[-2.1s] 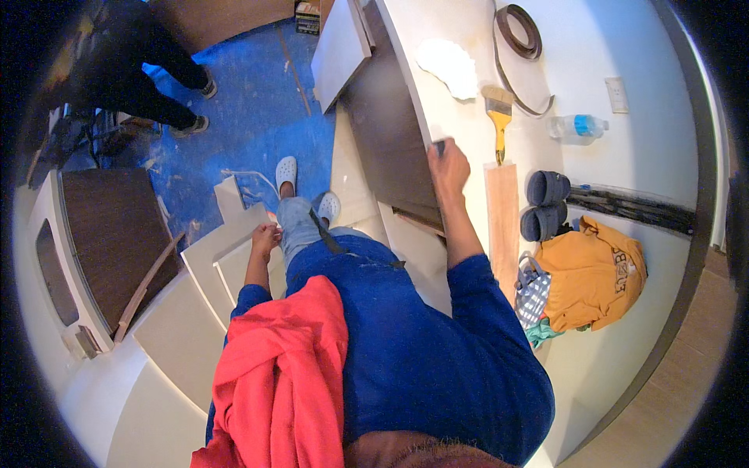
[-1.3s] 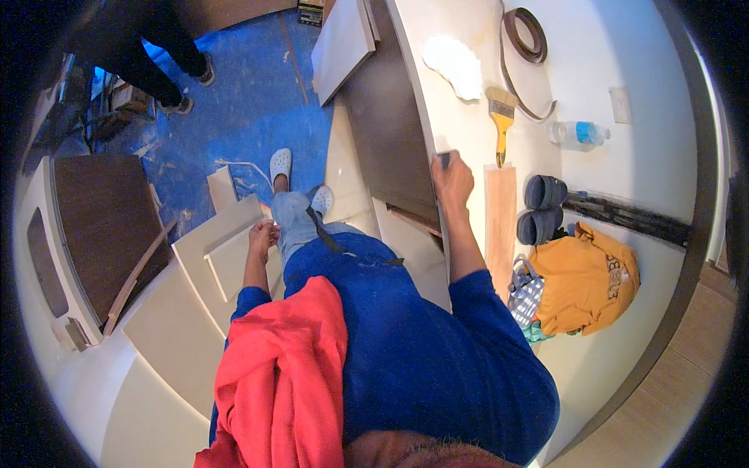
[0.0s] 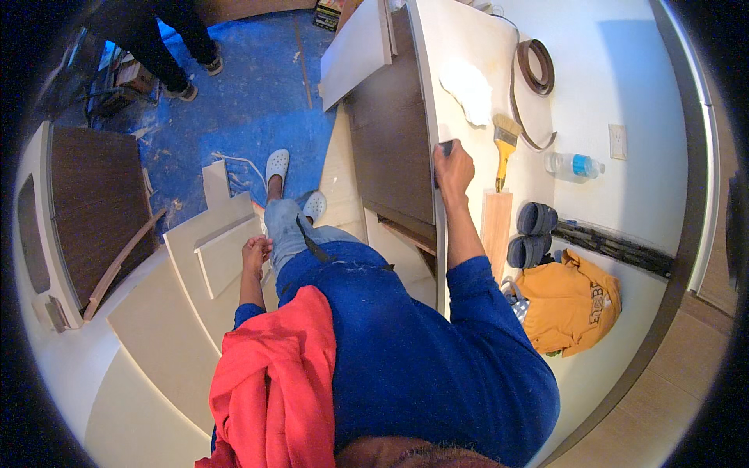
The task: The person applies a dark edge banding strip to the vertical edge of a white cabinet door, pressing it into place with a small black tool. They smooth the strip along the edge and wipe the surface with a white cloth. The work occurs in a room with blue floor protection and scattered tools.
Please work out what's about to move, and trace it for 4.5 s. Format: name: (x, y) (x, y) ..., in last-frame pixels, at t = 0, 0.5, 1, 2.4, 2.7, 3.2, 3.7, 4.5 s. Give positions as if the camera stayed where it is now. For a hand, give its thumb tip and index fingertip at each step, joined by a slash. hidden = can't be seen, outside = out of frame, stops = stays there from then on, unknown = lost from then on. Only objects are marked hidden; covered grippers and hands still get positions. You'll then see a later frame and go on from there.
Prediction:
dark folded sandpaper piece: (445, 149) (443, 125) (448, 211) (443, 140) (444, 150) (444, 138) (444, 147) (443, 129)
left hand: (263, 235)/(264, 236) (280, 205)/(281, 207) (422, 146)/(410, 122) (394, 160)/(393, 167) (377, 169)/(378, 172) (340, 184)/(341, 191) (338, 184)/(337, 192) (375, 165)/(373, 171)
right hand: (437, 141)/(448, 145) (435, 127)/(448, 128) (439, 206)/(448, 211) (436, 139)/(447, 144) (437, 144)/(448, 150) (436, 134)/(447, 140) (436, 140)/(446, 148) (435, 135)/(449, 139)

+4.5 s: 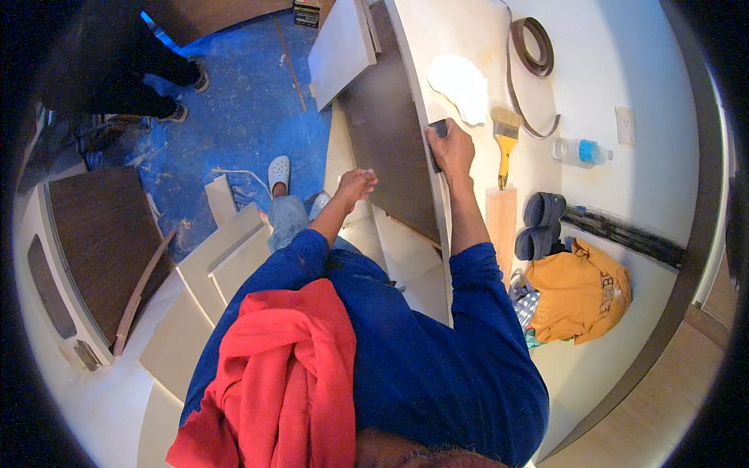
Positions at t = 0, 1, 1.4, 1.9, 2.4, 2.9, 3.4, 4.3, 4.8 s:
dark folded sandpaper piece: (438, 130) (435, 129) (451, 214) (450, 238) (450, 237) (449, 228) (441, 174) (432, 154) (387, 269)
left hand: (373, 171)/(372, 176) (393, 145)/(395, 152) (416, 120)/(417, 133) (430, 143)/(430, 159) (433, 161)/(429, 168) (440, 193)/(432, 196) (362, 193)/(357, 195) (257, 82)/(250, 85) (396, 105)/(413, 98)
right hand: (430, 138)/(445, 140) (429, 131)/(443, 132) (440, 210)/(452, 211) (442, 230)/(451, 233) (442, 229)/(451, 231) (443, 220)/(451, 223) (436, 180)/(449, 183) (427, 152)/(441, 159) (399, 259)/(399, 262)

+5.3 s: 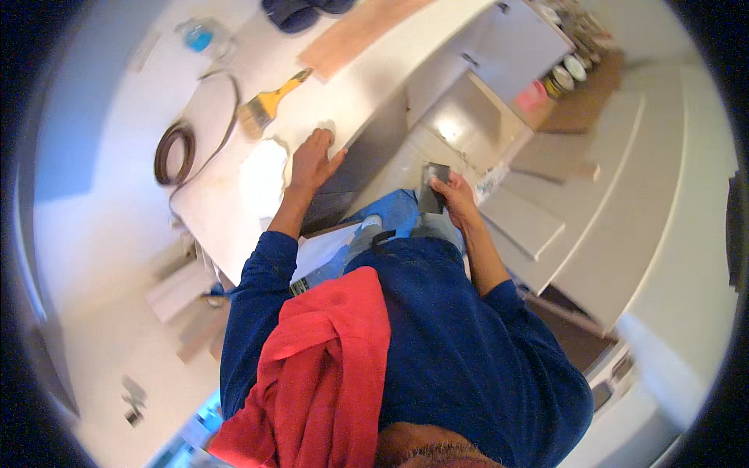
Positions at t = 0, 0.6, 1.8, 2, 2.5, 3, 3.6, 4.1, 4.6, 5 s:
dark folded sandpaper piece: (433, 187) (433, 218) (476, 185) (459, 199) (414, 212) hidden hidden hidden hidden (478, 233)
left hand: (343, 152)/(331, 141) (402, 179)/(401, 160) (479, 188)/(481, 193) (386, 174)/(383, 159) (367, 133)/(353, 113) (355, 147)/(345, 133) (352, 139)/(342, 132) (364, 120)/(343, 116) (348, 146)/(344, 135) (356, 138)/(335, 133)
right hand: (431, 180)/(431, 170) (448, 204)/(426, 196) (488, 177)/(468, 170) (471, 189)/(456, 183) (422, 203)/(412, 202) (453, 212)/(452, 217) (459, 184)/(461, 188) (466, 179)/(469, 184) (474, 189)/(474, 192) (479, 227)/(474, 224)

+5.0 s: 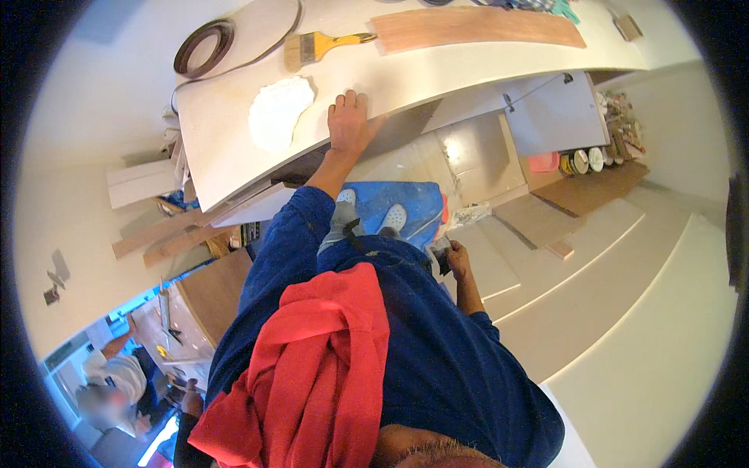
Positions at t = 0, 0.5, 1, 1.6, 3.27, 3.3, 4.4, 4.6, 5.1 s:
dark folded sandpaper piece: (441, 255) (431, 231) (375, 186) (363, 126) (379, 119) (386, 116) (368, 126) (382, 122) (386, 121)
left hand: (382, 118)/(366, 104) (367, 120)/(372, 97) (383, 113)/(384, 94) (379, 80)/(395, 78) stops
right hand: (445, 250)/(441, 246) (438, 227)/(435, 218) (379, 188)/(380, 177) (352, 131)/(370, 119) (358, 131)/(382, 115) (359, 131)/(382, 115) (355, 134)/(378, 112) (360, 135)/(385, 116) (359, 134)/(383, 115)

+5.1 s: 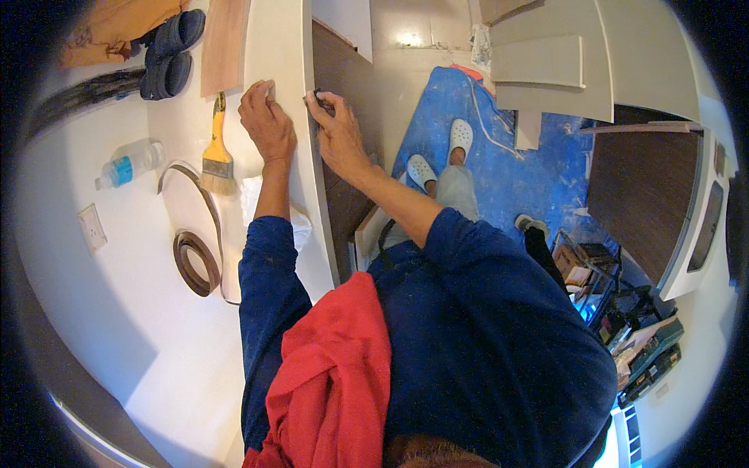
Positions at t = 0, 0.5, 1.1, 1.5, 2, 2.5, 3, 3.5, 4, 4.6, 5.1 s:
dark folded sandpaper piece: (320, 102) (317, 102) (315, 103) (321, 111) (320, 121) (315, 97) (319, 119) (316, 103) (403, 178) (425, 191) (418, 193)
left hand: (272, 99)/(273, 81) (272, 100)/(272, 81) (272, 99)/(271, 81) (272, 98)/(271, 81) (270, 100)/(269, 82) (272, 99)/(271, 82) (271, 100)/(270, 82) (272, 99)/(271, 82) (308, 90)/(276, 80) (313, 166)/(294, 146) (311, 128)/(290, 121)
right hand: (326, 137)/(310, 104) (319, 135)/(309, 102) (320, 132)/(309, 100) (326, 136)/(308, 107) (321, 139)/(304, 106) (321, 136)/(309, 101) (325, 139)/(307, 108) (326, 139)/(307, 109) (409, 176)/(401, 159) (431, 181)/(416, 171) (423, 182)/(406, 169)

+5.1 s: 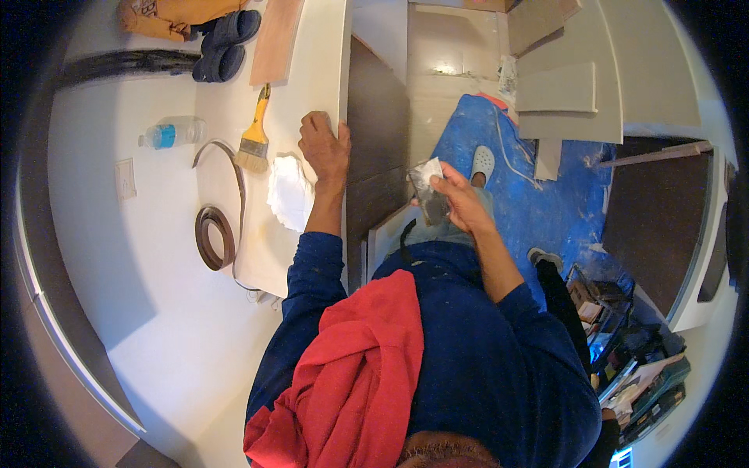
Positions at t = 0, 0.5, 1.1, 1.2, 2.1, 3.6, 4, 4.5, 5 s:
dark folded sandpaper piece: (429, 191) (406, 162) (369, 150) (360, 150) (352, 145) (352, 133) (354, 142) (352, 125) (351, 151)
left hand: (342, 124)/(324, 115) (386, 168)/(381, 161) (311, 129)/(310, 123) (302, 107)/(301, 104) (310, 99)/(303, 104) stops
right hand: (434, 180)/(421, 169) (415, 164)/(413, 151) (364, 141)/(368, 134) (356, 135)/(359, 131) (340, 129)/(348, 133) (339, 135)/(347, 129) (337, 142)/(345, 133) (338, 134)/(347, 127) (336, 135)/(344, 128)

